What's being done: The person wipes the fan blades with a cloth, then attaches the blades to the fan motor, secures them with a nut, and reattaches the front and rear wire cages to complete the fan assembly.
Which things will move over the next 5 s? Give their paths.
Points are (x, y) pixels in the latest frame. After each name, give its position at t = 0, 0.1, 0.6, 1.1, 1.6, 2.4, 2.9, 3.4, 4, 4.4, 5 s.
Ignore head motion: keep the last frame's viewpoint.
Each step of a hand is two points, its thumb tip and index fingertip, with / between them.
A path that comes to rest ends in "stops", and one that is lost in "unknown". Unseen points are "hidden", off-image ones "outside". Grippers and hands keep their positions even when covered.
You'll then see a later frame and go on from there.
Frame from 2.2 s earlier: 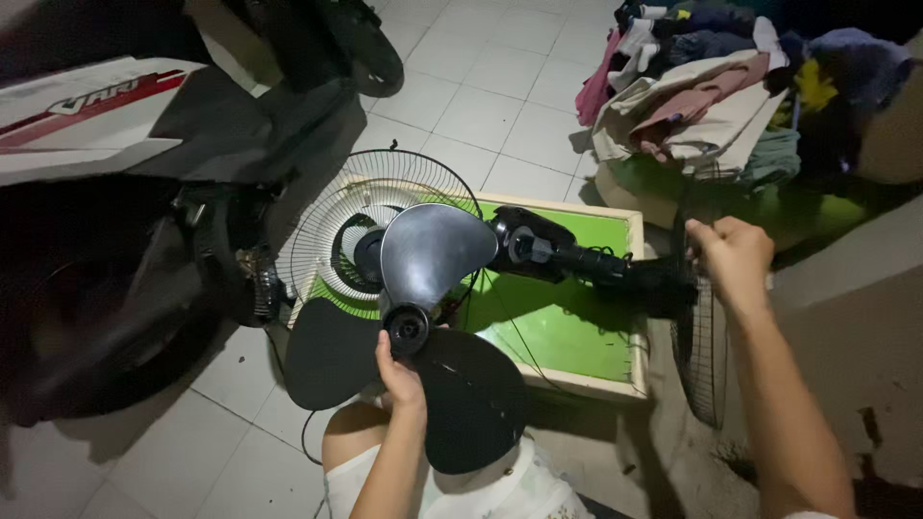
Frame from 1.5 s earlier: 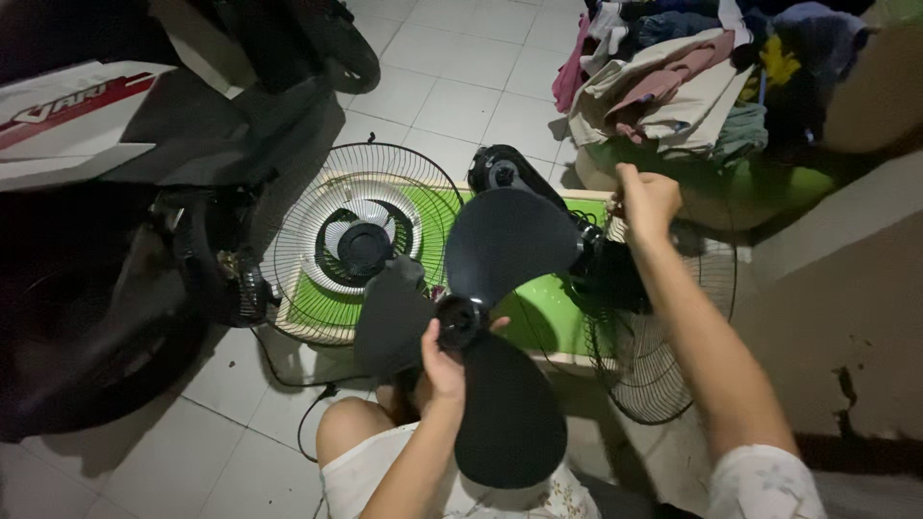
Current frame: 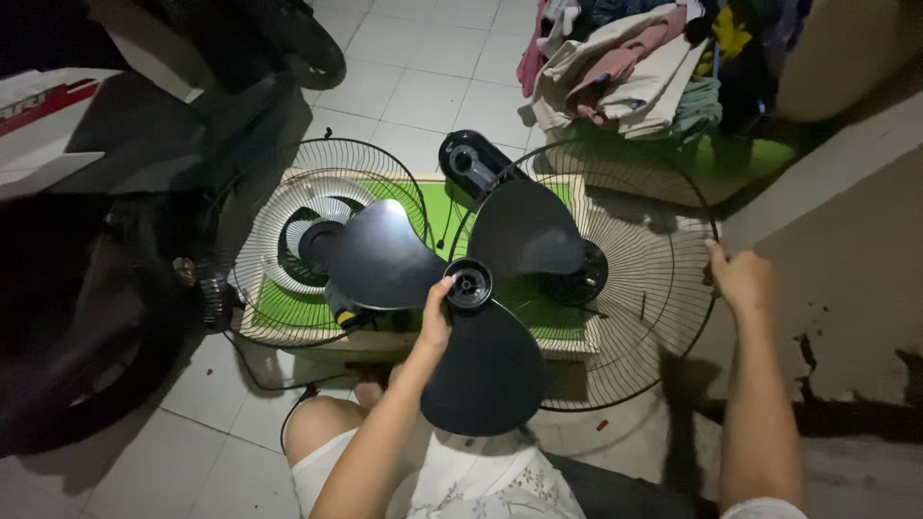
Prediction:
black three-blade fan propeller: (467, 284) (467, 276) (424, 257) (414, 270) (427, 295) (497, 341) (462, 313) (261, 352) (254, 352) (361, 321) (479, 312)
black fan motor body with rear wire cage: (574, 271) (575, 268) (540, 281) (528, 295) (524, 299) (516, 299) stops
round translucent blade nut: hidden hidden hidden hidden hidden hidden (523, 328) (382, 282) (362, 295) stops
left hand: (445, 280)/(464, 281) (444, 270)/(462, 274) (402, 253)/(419, 252) (388, 269)/(403, 266) (403, 294)/(416, 304) (478, 337)/(497, 339) (444, 345)/(453, 338) (262, 384)/(267, 370) (259, 380)/(260, 370) (376, 353)/(382, 370) (445, 356)/(445, 313)
right hand: (706, 242)/(722, 272) (712, 243)/(722, 276) (684, 266)/(714, 302) (679, 299)/(685, 331) (677, 289)/(705, 297) (472, 374)/(497, 309) (464, 348)/(496, 296) (357, 286)/(357, 270) (347, 293)/(338, 253) (365, 345)/(358, 307) (470, 336)/(498, 278)

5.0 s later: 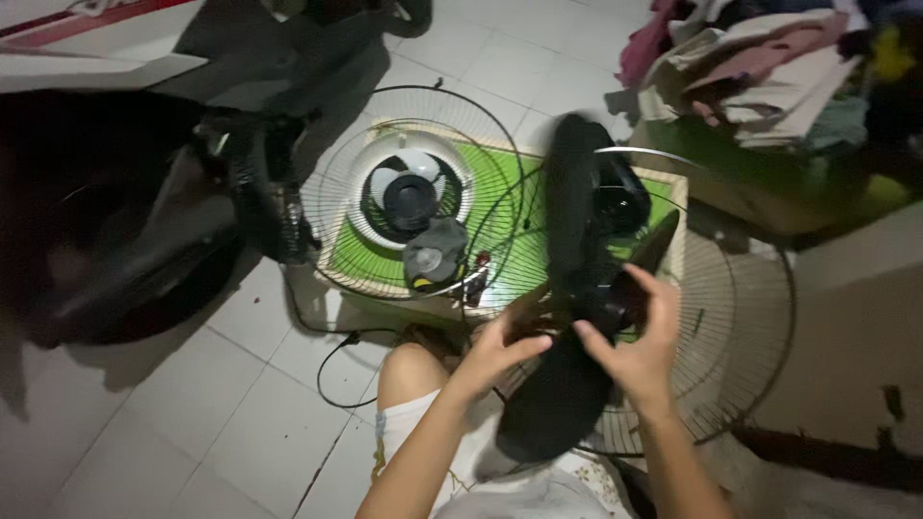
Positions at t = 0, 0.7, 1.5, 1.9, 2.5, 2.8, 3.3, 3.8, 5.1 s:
black three-blade fan propeller: (598, 303) (659, 318) (659, 316) (708, 325) (750, 317) (813, 304) (749, 306) (735, 311) (633, 288)
left hand: (545, 340)/(546, 295) (609, 355)/(608, 299) (596, 321)/(582, 273) (574, 301)/(560, 270) (623, 317)/(612, 274) (611, 313)/(600, 277) (617, 310)/(608, 280) (695, 354)/(701, 304) (593, 312)/(601, 308)
right hand: (583, 326)/(629, 271) (659, 371)/(646, 353) (673, 358)/(645, 327) (725, 368)/(680, 343) (783, 382)/(754, 341) (828, 349)/(828, 306) (754, 334)/(779, 276) (749, 374)/(751, 349) (629, 319)/(640, 253)

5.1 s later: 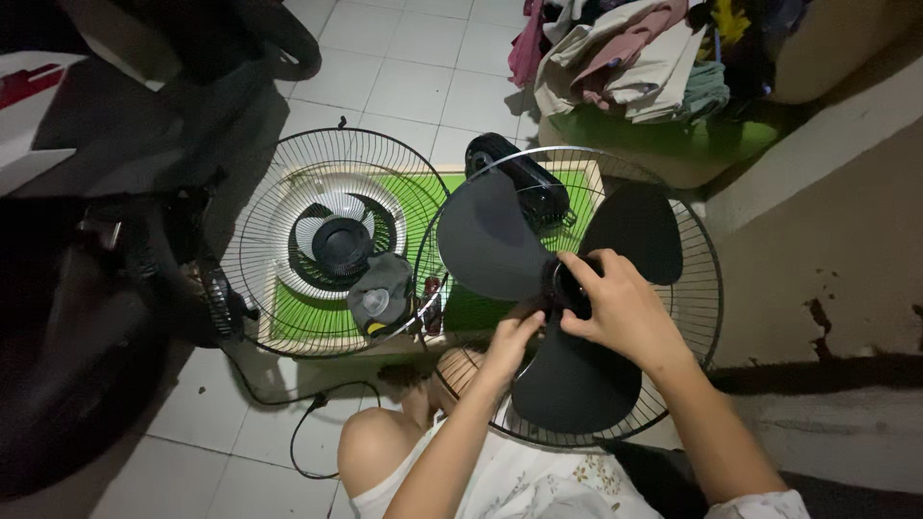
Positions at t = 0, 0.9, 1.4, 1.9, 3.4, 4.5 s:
black three-blade fan propeller: (568, 284) (564, 286) (556, 288) (554, 290) stops
round translucent blade nut: (375, 301) (375, 301) (375, 301) (375, 301) (382, 295) (538, 306)
left hand: (540, 315)/(547, 308) (539, 299)/(548, 317) (538, 310)/(540, 317) (518, 317)/(510, 326) (363, 325)/(352, 315) (491, 329)/(483, 312)
right hand: (567, 317)/(561, 253) (556, 319)/(550, 254) (557, 329)/(546, 263) (554, 328)/(542, 266) (378, 310)/(377, 289) (556, 319)/(544, 290)

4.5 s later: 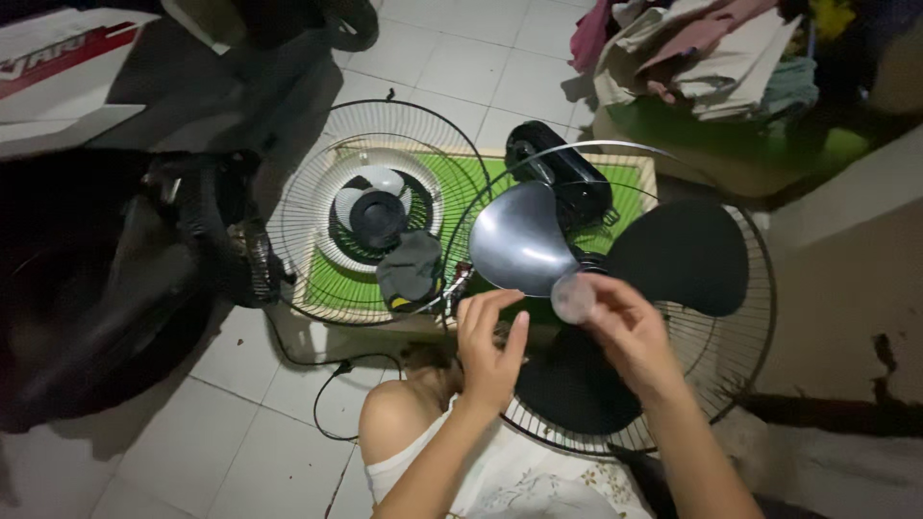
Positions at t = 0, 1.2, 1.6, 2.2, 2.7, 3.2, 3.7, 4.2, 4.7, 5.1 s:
round translucent blade nut: (574, 297) (586, 291) (590, 289) (593, 294) (594, 290) (592, 292) stops
left hand: (525, 315)/(518, 298) (590, 325)/(571, 268) (590, 322)/(569, 267) (593, 322)/(581, 282) (594, 321)/(573, 282) (597, 321)/(574, 279) (596, 324)/(571, 286) (600, 323)/(574, 279) (602, 321)/(571, 284) (597, 324)/(580, 281)
right hand: (593, 312)/(582, 281) (591, 308)/(587, 275) (590, 306)/(595, 277) (592, 312)/(610, 288) (597, 310)/(612, 280) (591, 319)/(602, 283) (593, 316)/(611, 283) (591, 320)/(608, 298) (584, 321)/(595, 282) (584, 318)/(597, 274)

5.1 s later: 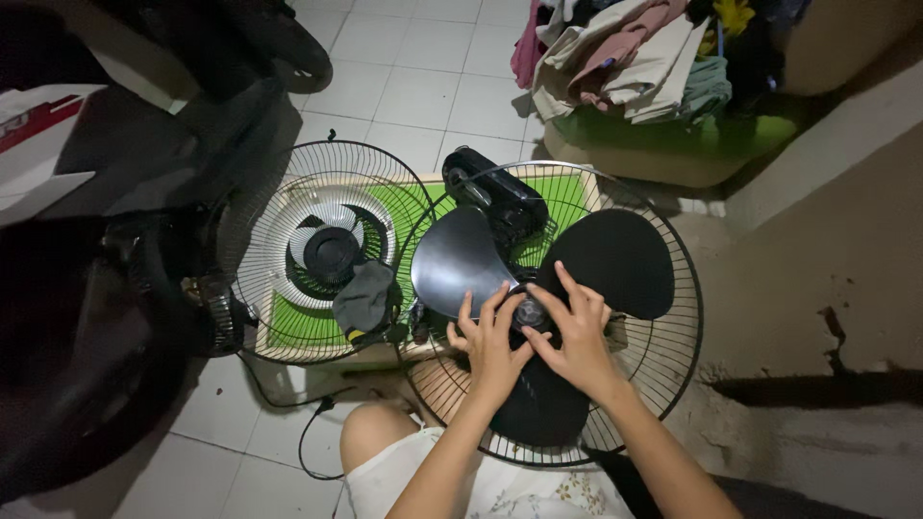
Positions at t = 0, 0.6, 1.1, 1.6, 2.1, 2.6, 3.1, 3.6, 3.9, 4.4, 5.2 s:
right hand: (525, 332)/(531, 289) (528, 333)/(533, 300) (527, 337)/(537, 300) (527, 336)/(536, 299) (527, 335)/(543, 307) (529, 334)/(545, 309) (527, 337)/(545, 301) (528, 333)/(542, 298) (529, 328)/(541, 301) (526, 327)/(538, 300) (530, 329)/(519, 308)

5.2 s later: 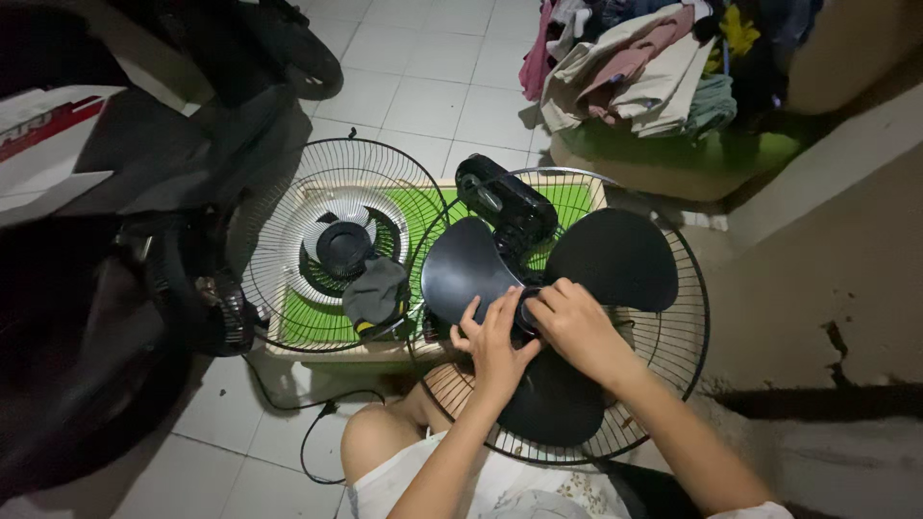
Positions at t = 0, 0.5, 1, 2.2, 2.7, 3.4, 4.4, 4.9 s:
black three-blade fan propeller: (535, 308) (532, 309) (535, 307) (535, 311) (534, 312) (531, 311) (529, 311) (521, 322)
left hand: (537, 343)/(520, 291) (542, 342)/(516, 291) (541, 345)/(517, 292) (539, 346)/(521, 291) (538, 346)/(522, 292) (536, 347)/(520, 290) (538, 348)/(520, 292) (405, 325)/(370, 308)
right hand: (539, 329)/(528, 308) (537, 328)/(531, 306) (537, 325)/(538, 314) (537, 331)/(535, 304) (536, 333)/(532, 303) (539, 331)/(528, 304) (534, 336)/(529, 306) (481, 358)/(476, 332)

